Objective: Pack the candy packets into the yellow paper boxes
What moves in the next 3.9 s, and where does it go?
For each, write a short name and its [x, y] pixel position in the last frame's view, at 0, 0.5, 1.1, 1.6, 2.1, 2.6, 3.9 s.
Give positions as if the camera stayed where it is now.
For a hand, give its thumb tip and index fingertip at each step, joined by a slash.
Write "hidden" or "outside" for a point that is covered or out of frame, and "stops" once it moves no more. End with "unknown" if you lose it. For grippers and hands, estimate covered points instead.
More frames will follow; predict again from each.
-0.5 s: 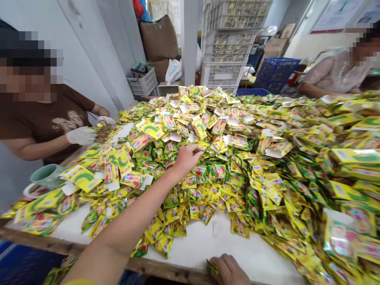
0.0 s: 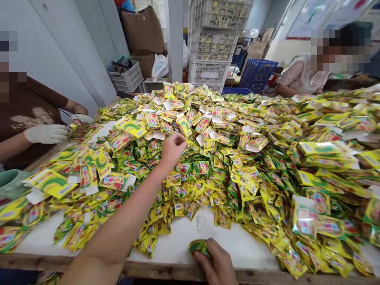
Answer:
green and yellow candy packets: [199, 248] [201, 250] [207, 220] [190, 228] [180, 240] hidden hidden
yellow paper candy box: [208, 144] [208, 145] [187, 219] [180, 242] [182, 247] stops
left hand: [187, 144]/[185, 143] [206, 127]/[203, 127] [198, 226]/[200, 220] [192, 243]/[190, 225] [187, 257]/[189, 237] [170, 241]/[183, 228] [178, 230]/[182, 227]
right hand: [198, 251]/[195, 254] [199, 253]/[195, 250] [206, 223]/[204, 218] [187, 229]/[184, 226] [185, 240]/[182, 241] [188, 239]/[185, 230] [186, 230]/[182, 226]

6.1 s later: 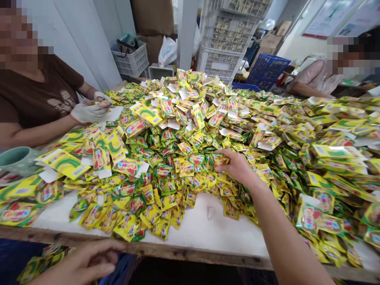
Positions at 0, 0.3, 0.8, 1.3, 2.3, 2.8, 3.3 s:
green and yellow candy packets: [220, 161] [221, 167] [223, 217] [225, 217] [200, 232] hidden hidden
yellow paper candy box: hidden [175, 133] [192, 155] [197, 182] [203, 233] [203, 236] [206, 236]
yellow paper candy box: hidden hidden [207, 149] [204, 172] stops
left hand: [114, 266]/[124, 250] [179, 139]/[183, 137] [180, 161]/[193, 154] [195, 188]/[191, 181] [212, 240]/[210, 228] [202, 230]/[203, 219] [203, 223]/[205, 219]
right hand: [216, 169]/[215, 157] [216, 173]/[218, 168] [224, 221]/[223, 220] [225, 218]/[225, 214] [209, 232]/[204, 233] [206, 229]/[205, 225] [208, 223]/[207, 222]

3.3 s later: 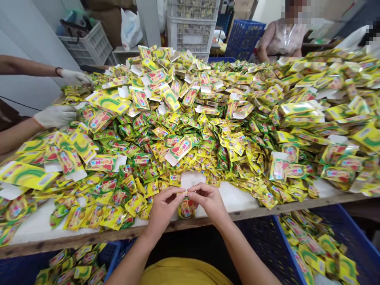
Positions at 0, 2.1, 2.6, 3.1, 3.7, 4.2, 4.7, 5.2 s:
yellow paper candy box: [187, 205] hidden hidden [146, 208] [161, 215] [146, 203] [130, 210] outside
yellow paper candy box: hidden hidden [211, 112] [193, 116] [176, 185] [155, 180] stops
right hand: [186, 194]/[187, 194] [178, 129]/[176, 117] [220, 94]/[222, 93] [197, 110]/[201, 103] [181, 171]/[174, 150] [188, 141]/[194, 135] [198, 139]/[200, 133] [200, 186]/[201, 184]

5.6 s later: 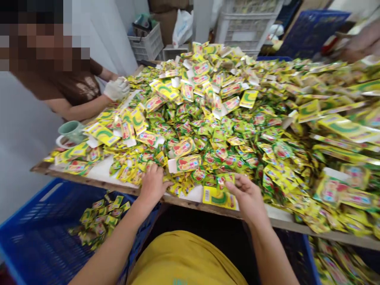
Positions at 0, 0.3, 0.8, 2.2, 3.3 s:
yellow paper box with green arc: [219, 198] [219, 198] [219, 198] [218, 186] [224, 192]
green candy packet: [226, 181] [222, 184] [201, 187] [238, 187] hidden
yellow candy packet: [156, 171] [160, 172] [200, 193] [235, 190] hidden
left hand: [172, 177]/[167, 175] [161, 167]/[160, 165] [200, 187]/[202, 183] [225, 190]/[219, 194] [230, 201]/[232, 189]
right hand: [227, 180]/[227, 177] [222, 183]/[223, 180] [200, 191]/[205, 181] [244, 189]/[240, 183] [233, 195]/[227, 195]

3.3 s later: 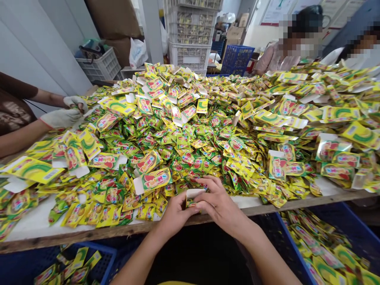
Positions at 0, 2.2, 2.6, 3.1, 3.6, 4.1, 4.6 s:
yellow paper candy box: [153, 180] [159, 179] [189, 201] [206, 200] [206, 201] [206, 198] [205, 201]
green and yellow candy packets: hidden [225, 148] [206, 173] [209, 188] [206, 195] hidden hidden
left hand: [200, 207]/[200, 193] [156, 183]/[146, 176] [189, 198]/[190, 184] [215, 200]/[207, 189] [212, 203]/[212, 195] [210, 201]/[210, 193] [205, 196]/[205, 187]
right hand: [199, 199]/[195, 201] [219, 148]/[229, 143] [204, 176]/[205, 168] [211, 189]/[205, 187] [211, 192]/[208, 197] [208, 199]/[206, 198] [209, 196]/[205, 193]

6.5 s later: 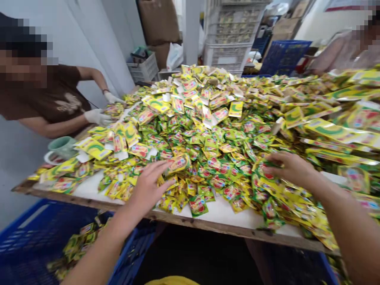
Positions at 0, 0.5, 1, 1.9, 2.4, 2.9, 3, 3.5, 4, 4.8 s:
yellow paper candy box: [176, 164] [212, 202] [210, 201] [215, 206] [212, 205] [216, 208] [217, 209] [211, 208] [214, 207] [215, 211]
green and yellow candy packets: [268, 169] [229, 201] [235, 194] [217, 202] hidden hidden hidden hidden hidden hidden
left hand: [170, 182]/[170, 167] [205, 199]/[219, 191] [209, 196]/[202, 175] [220, 212]/[216, 212] [219, 214]/[219, 199] [211, 203]/[215, 197] [211, 204]/[216, 199] [208, 200]/[209, 193] [209, 197]/[213, 192] [211, 213]/[220, 207]
right hand: [259, 165]/[264, 163] [230, 198]/[230, 190] [226, 195]/[227, 188] [221, 197]/[217, 200] [218, 207]/[213, 204] [228, 205]/[225, 202] [229, 206]/[229, 202] [222, 203]/[215, 196] [219, 197]/[214, 193] [222, 212]/[217, 206]

